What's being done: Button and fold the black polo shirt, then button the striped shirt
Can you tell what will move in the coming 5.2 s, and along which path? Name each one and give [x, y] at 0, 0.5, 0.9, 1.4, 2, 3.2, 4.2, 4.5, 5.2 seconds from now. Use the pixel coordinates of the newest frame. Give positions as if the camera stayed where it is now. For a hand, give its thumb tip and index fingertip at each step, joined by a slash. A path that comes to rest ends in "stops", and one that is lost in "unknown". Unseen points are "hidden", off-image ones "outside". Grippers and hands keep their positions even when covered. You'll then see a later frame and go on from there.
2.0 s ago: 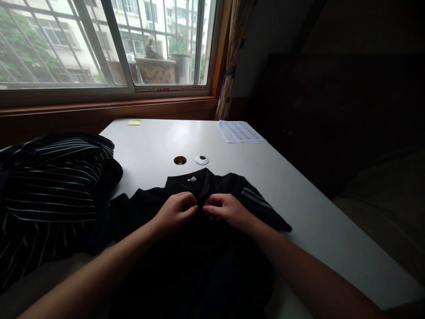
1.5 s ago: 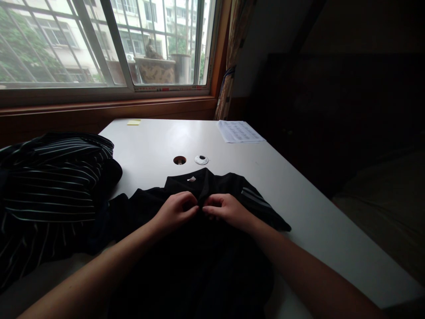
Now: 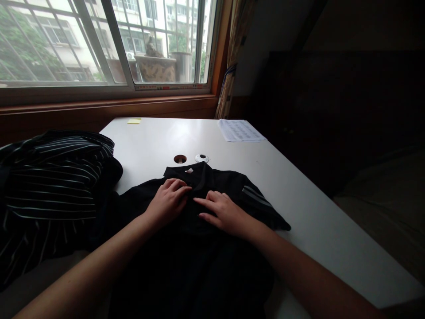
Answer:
left hand: [186, 197]/[194, 189] [186, 198]/[194, 188] [186, 198]/[194, 188] [186, 199]/[196, 188] [189, 199]/[197, 189] [191, 199]/[196, 195] [191, 198]/[194, 196] [193, 201]/[196, 200] [196, 200]/[198, 201]
right hand: [201, 216]/[194, 200] [203, 222]/[195, 215] [203, 219]/[197, 212] [204, 219]/[198, 215] [205, 225]/[203, 227] [215, 194]/[209, 195] [213, 205]/[203, 208] [213, 202]/[203, 205] [210, 207]/[204, 212]

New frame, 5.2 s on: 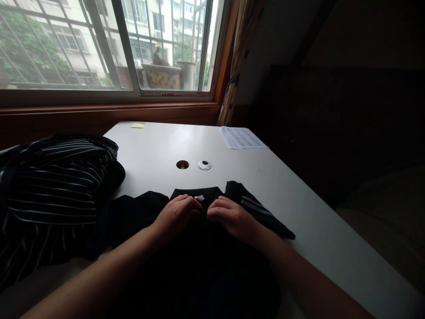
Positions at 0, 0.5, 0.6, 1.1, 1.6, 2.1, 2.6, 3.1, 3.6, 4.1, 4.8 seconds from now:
left hand: [199, 208]/[200, 209] [200, 218]/[205, 217] [199, 220]/[206, 217] [200, 222]/[206, 220] [200, 223]/[206, 222] [199, 221]/[204, 219] [199, 221]/[203, 219] [199, 220]/[203, 219] [199, 220]/[203, 219] [201, 214]/[201, 209] [195, 214]/[199, 211]
right hand: [214, 216]/[207, 222] [216, 215]/[206, 215] [215, 215]/[207, 214] [215, 216]/[208, 216] [213, 214]/[210, 214] [212, 214]/[220, 219] [212, 216]/[214, 219] [212, 217]/[207, 215] [211, 216]/[206, 214] [211, 215]/[211, 206] [214, 213]/[209, 214]

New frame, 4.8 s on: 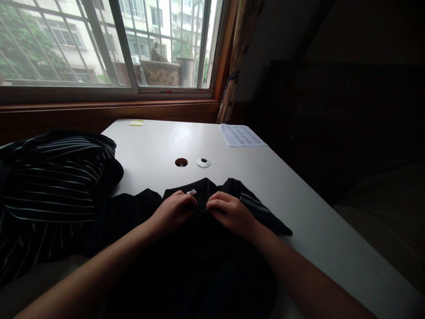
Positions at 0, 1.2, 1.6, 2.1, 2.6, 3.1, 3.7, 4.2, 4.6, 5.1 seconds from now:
right hand: [213, 210]/[207, 211] [208, 214]/[200, 215] [212, 215]/[204, 216] [210, 211]/[202, 214] [209, 212]/[203, 211] [208, 205]/[207, 193] [206, 205]/[205, 196] [204, 202]/[205, 198] [202, 207]/[202, 196] [201, 208]/[201, 197]

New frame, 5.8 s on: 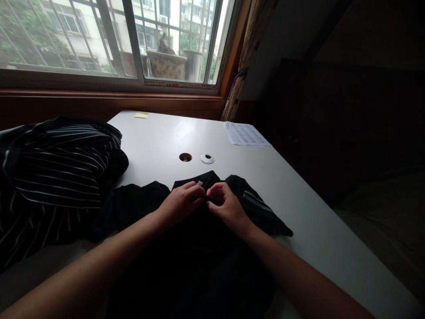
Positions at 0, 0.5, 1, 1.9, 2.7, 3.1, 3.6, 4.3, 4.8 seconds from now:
right hand: [207, 202]/[211, 192] [207, 203]/[208, 195] [208, 201]/[209, 196] [208, 203]/[210, 198] [207, 203]/[207, 203] [210, 203]/[212, 207] [211, 205]/[206, 204] [210, 205]/[206, 199] [207, 208]/[207, 200]

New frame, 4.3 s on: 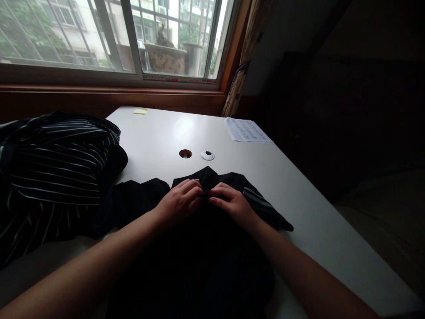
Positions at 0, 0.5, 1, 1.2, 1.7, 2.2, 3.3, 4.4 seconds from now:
left hand: [201, 198]/[204, 198] [200, 197]/[201, 198] [202, 198]/[202, 195] [202, 199]/[204, 193] [204, 198]/[205, 188] [204, 197]/[203, 186] [204, 198]/[204, 188] [204, 194]/[197, 187]

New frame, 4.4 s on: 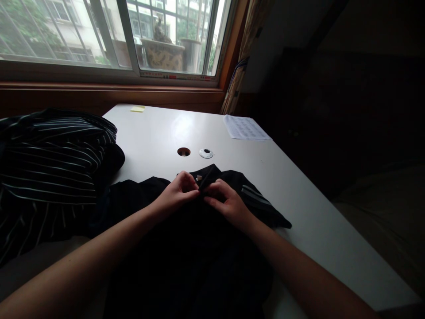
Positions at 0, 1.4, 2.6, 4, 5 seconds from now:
left hand: [202, 192]/[195, 185] [196, 196]/[201, 188] [188, 182]/[193, 176] [199, 209]/[210, 194] [201, 222]/[217, 205]
right hand: [206, 199]/[205, 193] [209, 196]/[213, 187] [223, 181]/[222, 181] [230, 182]/[232, 170] [231, 182]/[231, 169]

